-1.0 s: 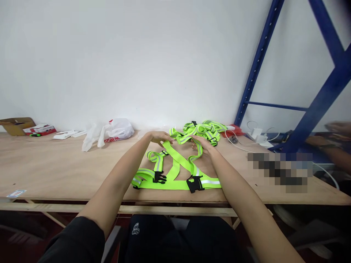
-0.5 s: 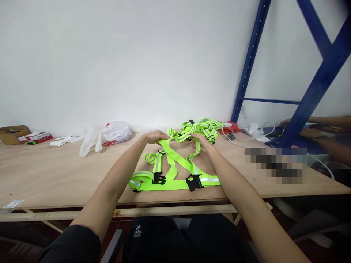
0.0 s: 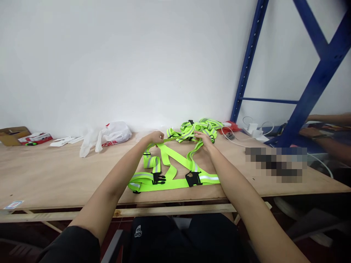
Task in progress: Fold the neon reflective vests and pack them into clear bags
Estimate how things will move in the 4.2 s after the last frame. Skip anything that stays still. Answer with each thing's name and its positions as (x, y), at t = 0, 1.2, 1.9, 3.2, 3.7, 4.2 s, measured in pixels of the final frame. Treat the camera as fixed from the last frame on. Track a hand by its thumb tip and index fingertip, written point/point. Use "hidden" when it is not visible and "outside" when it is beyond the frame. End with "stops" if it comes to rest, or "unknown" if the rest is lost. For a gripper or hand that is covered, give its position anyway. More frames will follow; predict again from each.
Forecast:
neon reflective strap vest with black buckle: (171, 167) (172, 166) (172, 164) (171, 159) (169, 165) (167, 166)
left hand: (164, 143)/(162, 141) (154, 156)/(150, 153) (157, 141)/(153, 138) (148, 135)/(149, 137) (146, 135)/(148, 136) (145, 135)/(146, 136)
right hand: (193, 136)/(193, 132) (191, 136)/(189, 134) (177, 193)/(172, 181) (156, 178)/(154, 168) (152, 197)/(149, 184) (156, 197)/(153, 186)

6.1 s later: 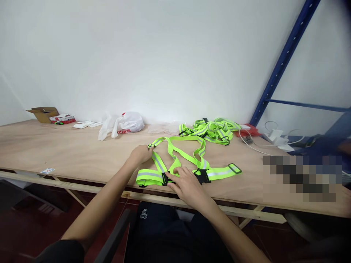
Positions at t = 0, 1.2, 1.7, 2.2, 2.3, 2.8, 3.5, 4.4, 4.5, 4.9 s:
neon reflective strap vest with black buckle: (177, 161) (178, 160) (178, 160) (177, 159) (178, 161) (178, 164) (180, 161) (188, 161) stops
left hand: (156, 149)/(149, 154) (154, 126)/(154, 128) (153, 136)/(153, 132) (157, 133)/(155, 130) (160, 133)/(158, 128) (165, 187)/(169, 175) (162, 176)/(166, 172) (178, 173)/(180, 165) (178, 174)/(181, 166) (177, 176)/(181, 169)
right hand: (169, 183)/(166, 174) (169, 183)/(166, 174) (169, 183)/(166, 174) (168, 181)/(166, 173) (167, 179)/(166, 171) (209, 170)/(207, 159) (208, 182)/(209, 171) (205, 175)/(202, 168) (204, 176)/(201, 169) (204, 178)/(202, 171)

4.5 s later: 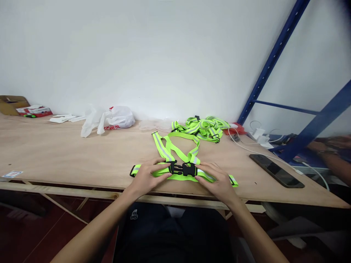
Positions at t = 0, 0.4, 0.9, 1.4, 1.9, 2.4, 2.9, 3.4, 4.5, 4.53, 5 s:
left hand: (170, 174)/(173, 166) (169, 176)/(173, 168) (172, 180)/(174, 167) (176, 183)/(177, 169) (179, 182)/(176, 169) (141, 158)/(147, 164) (137, 181)/(143, 164) (137, 175)/(141, 164) (132, 184)/(129, 177) (132, 185)/(129, 177) (173, 200)/(179, 175)
right hand: (197, 175)/(193, 167) (196, 177)/(194, 170) (194, 180)/(191, 173) (192, 182)/(190, 173) (191, 181)/(189, 172) (201, 173)/(194, 166) (226, 183)/(222, 166) (228, 185)/(221, 172) (235, 188)/(228, 182) (233, 189)/(227, 183) (226, 178)/(219, 172)

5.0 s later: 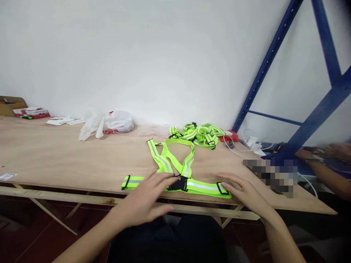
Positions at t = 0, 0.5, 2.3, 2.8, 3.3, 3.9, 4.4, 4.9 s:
left hand: (169, 205)/(176, 180) (172, 211)/(182, 195) (178, 215)/(185, 198) (179, 217)/(188, 196) (182, 219)/(192, 197) (178, 148)/(177, 151) (178, 137)/(177, 142) (177, 143)/(176, 139)
right hand: (220, 184)/(214, 178) (196, 165)/(196, 155) (179, 130)/(185, 131) (179, 122)/(179, 124) (172, 136)/(173, 136) (185, 131)/(185, 135) (179, 134)/(179, 136) (173, 153)/(172, 144)

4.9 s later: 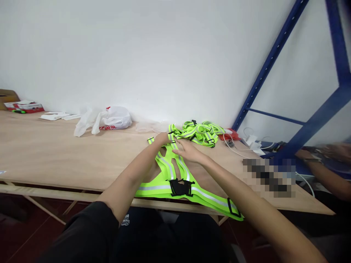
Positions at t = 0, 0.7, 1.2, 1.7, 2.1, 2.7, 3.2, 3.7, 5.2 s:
neon reflective strap vest with black buckle: (178, 172) (179, 175) (177, 171) (176, 169) (172, 170) (172, 167) stops
left hand: (177, 140)/(176, 136) (128, 207)/(147, 200) (129, 189)/(144, 187) (149, 142)/(151, 136) (153, 139)/(155, 136) (168, 121)/(170, 117) (173, 133)/(175, 130) (168, 140)/(169, 137) (133, 182)/(134, 170)
right hand: (172, 152)/(172, 141) (224, 207)/(209, 193) (224, 193)/(207, 187) (182, 184)/(179, 167) (171, 179)/(169, 161) (163, 182)/(161, 169) (163, 183)/(162, 171) (162, 181)/(162, 170) (165, 174)/(164, 164)

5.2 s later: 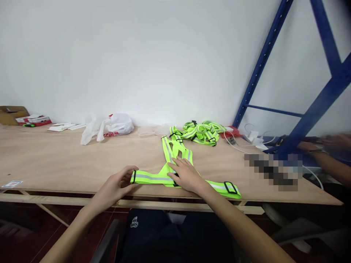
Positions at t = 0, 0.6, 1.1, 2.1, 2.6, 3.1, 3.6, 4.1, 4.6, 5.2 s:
neon reflective strap vest with black buckle: (177, 165) (179, 168) (180, 169) (183, 169) (182, 168) (178, 162) (178, 164) (176, 165) stops
left hand: (139, 184)/(139, 172) (137, 183)/(142, 170) (159, 158)/(157, 150) (193, 196)/(196, 184) (195, 208)/(192, 193) (195, 213)/(193, 199) (168, 181)/(168, 180) (171, 184)/(173, 179) (167, 183)/(169, 178) (165, 186)/(167, 175)
right hand: (169, 174)/(167, 165) (175, 197)/(170, 186) (175, 198)/(171, 186) (226, 198)/(216, 181) (206, 171)/(203, 160) (160, 176)/(161, 168) (163, 169)/(159, 167) (179, 184)/(178, 181) (183, 188)/(181, 172) (183, 186)/(179, 176)

